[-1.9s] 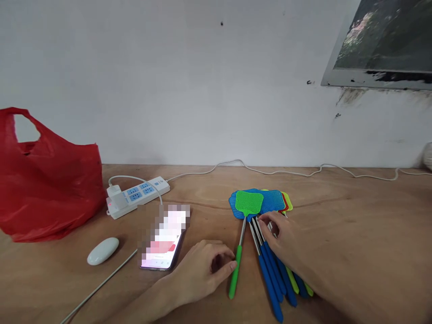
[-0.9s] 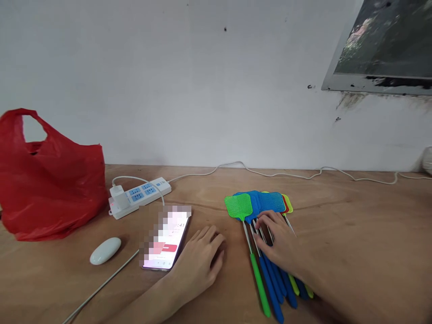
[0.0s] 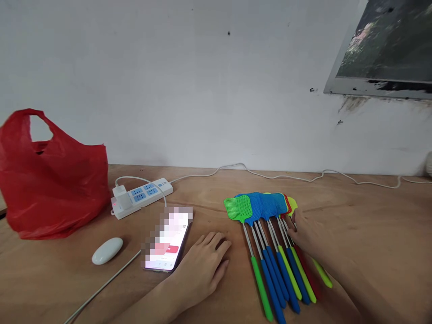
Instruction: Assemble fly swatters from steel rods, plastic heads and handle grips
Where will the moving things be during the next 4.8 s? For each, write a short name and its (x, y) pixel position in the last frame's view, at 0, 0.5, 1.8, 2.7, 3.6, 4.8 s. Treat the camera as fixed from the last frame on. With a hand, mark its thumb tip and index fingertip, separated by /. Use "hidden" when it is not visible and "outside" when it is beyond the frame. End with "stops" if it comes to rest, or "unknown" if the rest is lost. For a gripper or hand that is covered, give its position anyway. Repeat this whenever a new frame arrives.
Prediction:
yellow-green swatter head: (292, 205) (288, 174) (228, 222) (218, 230) (206, 222) (207, 222)
yellow-green handle grip: (322, 273) hidden (312, 305) (325, 295) hidden (245, 253)
telescopic steel rod: (295, 226) (299, 210) (269, 266) (276, 245) (275, 240) (265, 231)
left hand: (225, 262)/(234, 249) (225, 262)/(233, 251) (220, 220)/(221, 225) (218, 233)/(220, 221) (205, 244)/(217, 227) (239, 263)/(234, 270)
right hand: (295, 229)/(293, 224) (292, 210)/(294, 196) (246, 248)/(258, 268) (262, 223)/(263, 241) (264, 220)/(263, 238) (268, 218)/(264, 227)

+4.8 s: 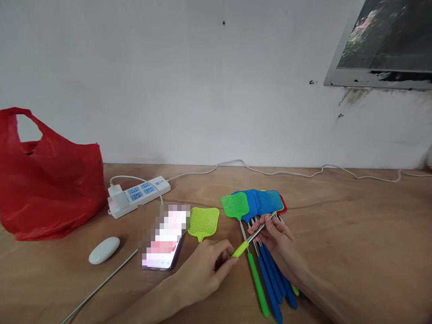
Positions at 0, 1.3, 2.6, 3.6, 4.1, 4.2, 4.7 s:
yellow-green handle grip: (236, 254) hidden (185, 237) hidden hidden hidden (180, 250)
telescopic steel rod: (261, 228) (271, 243) (277, 256) (285, 259) (266, 251) (266, 249) (246, 258)
left hand: (236, 260)/(231, 267) (203, 241)/(209, 237) (219, 247)/(223, 231) (215, 239)/(219, 239) (218, 236)/(224, 230) (221, 238)/(227, 229) (230, 259)/(225, 268)
right hand: (265, 215)/(262, 223) (275, 208)/(271, 220) (267, 211)/(263, 224) (259, 222)/(249, 229) (249, 243)/(245, 255) (248, 242)/(246, 256) (238, 263)/(247, 284)

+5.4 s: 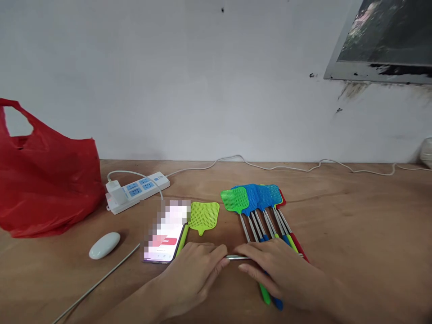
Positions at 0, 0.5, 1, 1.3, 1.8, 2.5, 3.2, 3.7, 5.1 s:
telescopic steel rod: (243, 257) (253, 250) (258, 260) (252, 264) (250, 262) (248, 260) (245, 255) (243, 261) (239, 271)
left hand: (224, 260)/(220, 274) (215, 261)/(210, 275) (227, 272)/(229, 277) (226, 270)/(221, 278) (216, 264)/(212, 279) (223, 263)/(215, 275) (205, 258)/(195, 275) (220, 265)/(210, 277) (212, 275)/(208, 291)
right hand: (244, 263)/(242, 260) (254, 252)/(252, 255) (255, 262)/(254, 274) (252, 267)/(252, 281) (264, 260)/(272, 274) (266, 261)/(270, 274) (281, 257)/(288, 270) (266, 262)/(264, 268) (254, 268)/(263, 278)

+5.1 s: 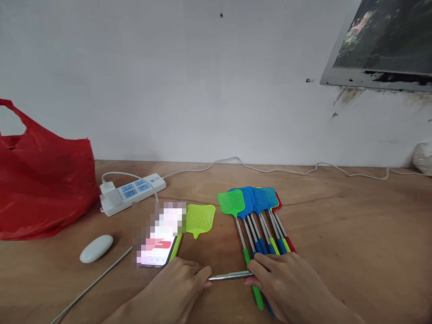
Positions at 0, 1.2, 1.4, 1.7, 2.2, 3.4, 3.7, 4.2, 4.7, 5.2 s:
green swatter head: (231, 202) (231, 202) (231, 202) (231, 202) (231, 202) (231, 202) (231, 202) (228, 203) (233, 187) (231, 177)
green handle grip: (252, 277) (252, 277) (252, 277) (252, 277) (252, 277) (252, 277) (252, 277) (255, 283) (271, 255) (267, 250)
telescopic steel rod: (240, 233) (240, 233) (240, 233) (240, 233) (240, 233) (240, 233) (240, 233) (238, 233) (247, 213) (245, 210)
telescopic steel rod: (233, 275) (241, 241) (214, 262) (177, 302) (190, 277) (244, 264) (246, 263) (238, 265) (237, 264) (252, 266)
left hand: (206, 280)/(201, 296) (207, 238)/(201, 253) (207, 237)/(202, 247) (209, 245)/(206, 254) (198, 259)/(204, 256) (207, 250)/(206, 260) (208, 250)/(207, 259) (208, 250)/(207, 259) (203, 272)/(225, 259) (208, 263)/(223, 259)
right hand: (248, 273)/(256, 283) (241, 226)/(237, 222) (251, 218)/(243, 222) (245, 226)/(242, 237) (245, 225)/(242, 235) (242, 251)/(242, 250) (246, 247)/(247, 247) (245, 249)/(250, 252) (251, 223)/(259, 232) (250, 216)/(250, 218)

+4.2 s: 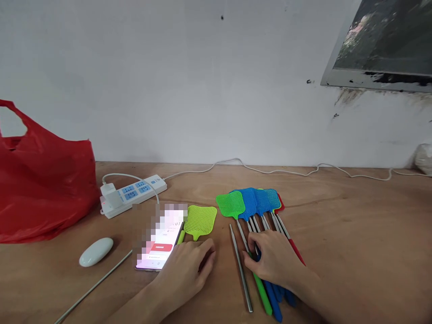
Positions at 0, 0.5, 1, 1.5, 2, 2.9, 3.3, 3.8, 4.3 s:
green swatter head: (230, 204) (235, 188) (234, 178) (223, 191) (216, 190) (215, 230) (214, 229) (211, 230) (208, 228)
green handle grip: (261, 288) (277, 258) (273, 253) (262, 241) (274, 244) (307, 251) (310, 254) stops
telescopic steel rod: (242, 235) (252, 214) (251, 211) (247, 220) (247, 216) (257, 240) (259, 240) (257, 241) (254, 239)
telescopic steel rod: (241, 268) (241, 268) (256, 269) stops
left hand: (210, 253)/(210, 263) (205, 276)/(229, 262) (211, 266)/(226, 262) (211, 266)/(226, 263) (199, 225)/(197, 208) (212, 229)/(210, 225) (210, 226)/(207, 223) (209, 225)/(204, 222) (206, 222)/(202, 218)
right hand: (248, 252)/(254, 255) (254, 225)/(263, 234) (253, 218)/(253, 220) (251, 239)/(252, 237) (256, 226)/(251, 229) (248, 240)/(248, 247) (245, 240)/(250, 250) (244, 239)/(250, 248) (246, 242)/(247, 248)

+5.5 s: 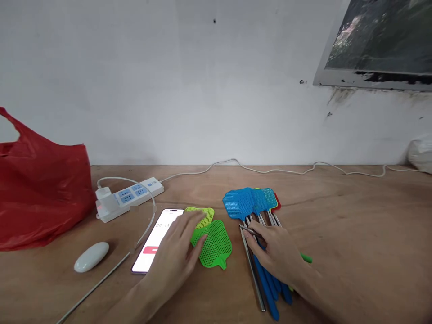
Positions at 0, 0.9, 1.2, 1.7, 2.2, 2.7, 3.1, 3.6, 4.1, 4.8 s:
green swatter head: (213, 244) (211, 222) (207, 222) (202, 219) (200, 220) stops
green handle grip: (304, 257) (305, 258) (305, 258) (306, 259) (305, 259) (290, 240) (282, 245) (288, 266) (224, 253) (200, 249)
telescopic steel rod: (252, 232) (254, 230) (253, 229) (254, 230) (254, 230) (236, 238) (229, 253) (264, 210) (257, 221) (266, 220)
left hand: (205, 236)/(208, 222) (211, 251)/(208, 231) (210, 248)/(207, 229) (201, 243)/(201, 233) (201, 241)/(200, 233) (211, 244)/(212, 240) (218, 257)/(221, 261) (208, 244)/(210, 254) (219, 260)/(218, 263) (198, 253)/(194, 262)
right hand: (246, 231)/(251, 243) (247, 229)/(254, 241) (247, 229)/(255, 242) (247, 229)/(254, 241) (248, 229)/(251, 236) (240, 241)/(231, 234) (234, 255)/(231, 254) (263, 209)/(259, 229) (247, 226)/(240, 234) (265, 210)/(259, 223)

